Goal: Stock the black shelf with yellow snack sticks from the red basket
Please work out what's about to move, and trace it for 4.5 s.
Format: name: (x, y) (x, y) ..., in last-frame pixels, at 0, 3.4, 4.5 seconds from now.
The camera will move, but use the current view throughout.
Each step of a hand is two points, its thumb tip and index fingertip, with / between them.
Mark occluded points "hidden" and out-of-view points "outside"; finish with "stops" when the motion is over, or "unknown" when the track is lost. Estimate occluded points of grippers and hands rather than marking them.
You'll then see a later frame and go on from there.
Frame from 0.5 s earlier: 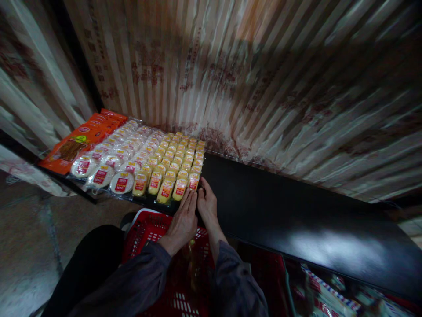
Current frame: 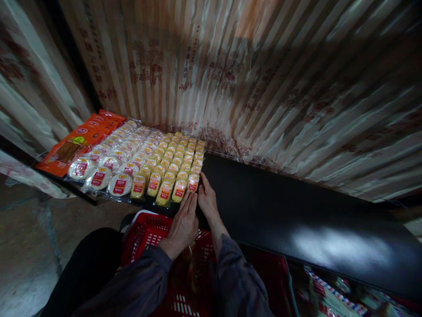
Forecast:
left hand: (191, 216)/(197, 195) (156, 274)/(164, 258) (156, 276)/(161, 255)
right hand: (201, 185)/(200, 173) (165, 264)/(161, 265) (177, 257)/(167, 267)

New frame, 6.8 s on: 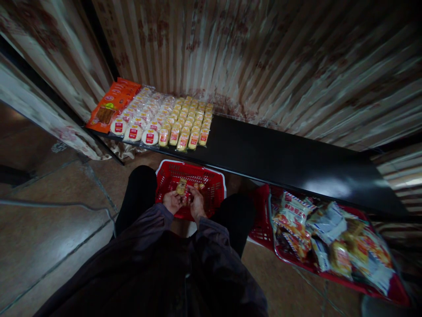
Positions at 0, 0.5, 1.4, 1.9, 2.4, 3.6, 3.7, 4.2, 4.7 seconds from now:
yellow snack stick packet: (181, 188) (181, 187) (186, 184) (191, 177) (198, 172) (207, 145) stops
right hand: (190, 190)/(189, 187) (190, 189)/(189, 187) (187, 189)/(187, 188) (192, 183)/(193, 178) (200, 178)/(201, 172) (208, 150)/(209, 147) (208, 149)/(209, 145) stops

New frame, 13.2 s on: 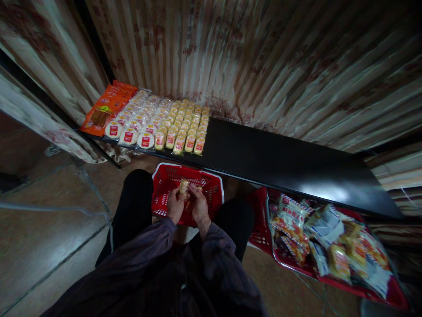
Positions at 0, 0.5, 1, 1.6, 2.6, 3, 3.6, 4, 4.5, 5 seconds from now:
yellow snack stick packet: (183, 188) (181, 191) (179, 190) (183, 187) (186, 183) (182, 185) (184, 183) (187, 181) (196, 176) (213, 158)
left hand: (182, 194)/(181, 190) (181, 194)/(182, 194) (179, 194)/(180, 192) (180, 195)/(183, 190) (182, 195)/(184, 186) (178, 195)/(179, 186) (181, 192)/(181, 184) (183, 190)/(184, 182) (190, 184)/(191, 177) (207, 167)/(210, 160)
right hand: (193, 190)/(192, 186) (193, 190)/(190, 186) (187, 192)/(185, 188) (186, 191)/(184, 190) (188, 190)/(189, 185) (183, 192)/(184, 185) (185, 190)/(186, 184) (189, 188)/(189, 182) (195, 184)/(197, 179) (213, 166)/(214, 163)

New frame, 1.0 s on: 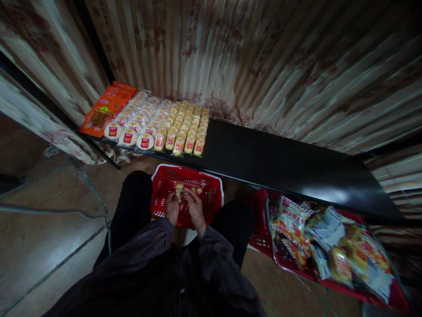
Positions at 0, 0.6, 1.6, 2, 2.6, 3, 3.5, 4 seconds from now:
yellow snack stick packet: (179, 191) (183, 189) (185, 185) (181, 186) (183, 185) (187, 182) (195, 177) (213, 159)
left hand: (178, 195)/(179, 194) (179, 197)/(182, 191) (181, 197)/(183, 188) (177, 196)/(179, 187) (180, 194)/(180, 186) (183, 191)/(183, 184) (189, 186)/(191, 178) (206, 169)/(209, 161)
right hand: (186, 194)/(184, 190) (185, 193)/(183, 191) (187, 192)/(188, 186) (182, 193)/(184, 187) (185, 191)/(185, 186) (188, 190)/(188, 184) (194, 186)/(196, 181) (212, 168)/(213, 164)

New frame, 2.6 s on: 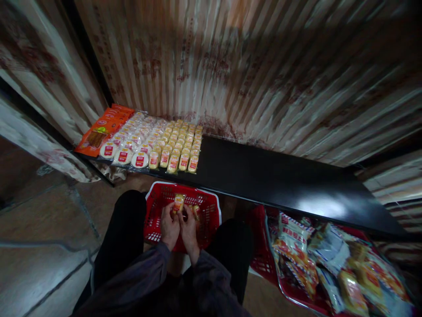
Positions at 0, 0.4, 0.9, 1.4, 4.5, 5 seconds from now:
yellow snack stick packet: (178, 203) (181, 201) (190, 195) (206, 177) hidden (206, 134)
left hand: (174, 214)/(175, 205) (177, 211)/(178, 202) (184, 205)/(185, 197) (200, 187)/(203, 179) unknown
right hand: (179, 211)/(180, 205) (182, 209)/(183, 202) (189, 205)/(191, 198) (206, 186)/(207, 181) unknown

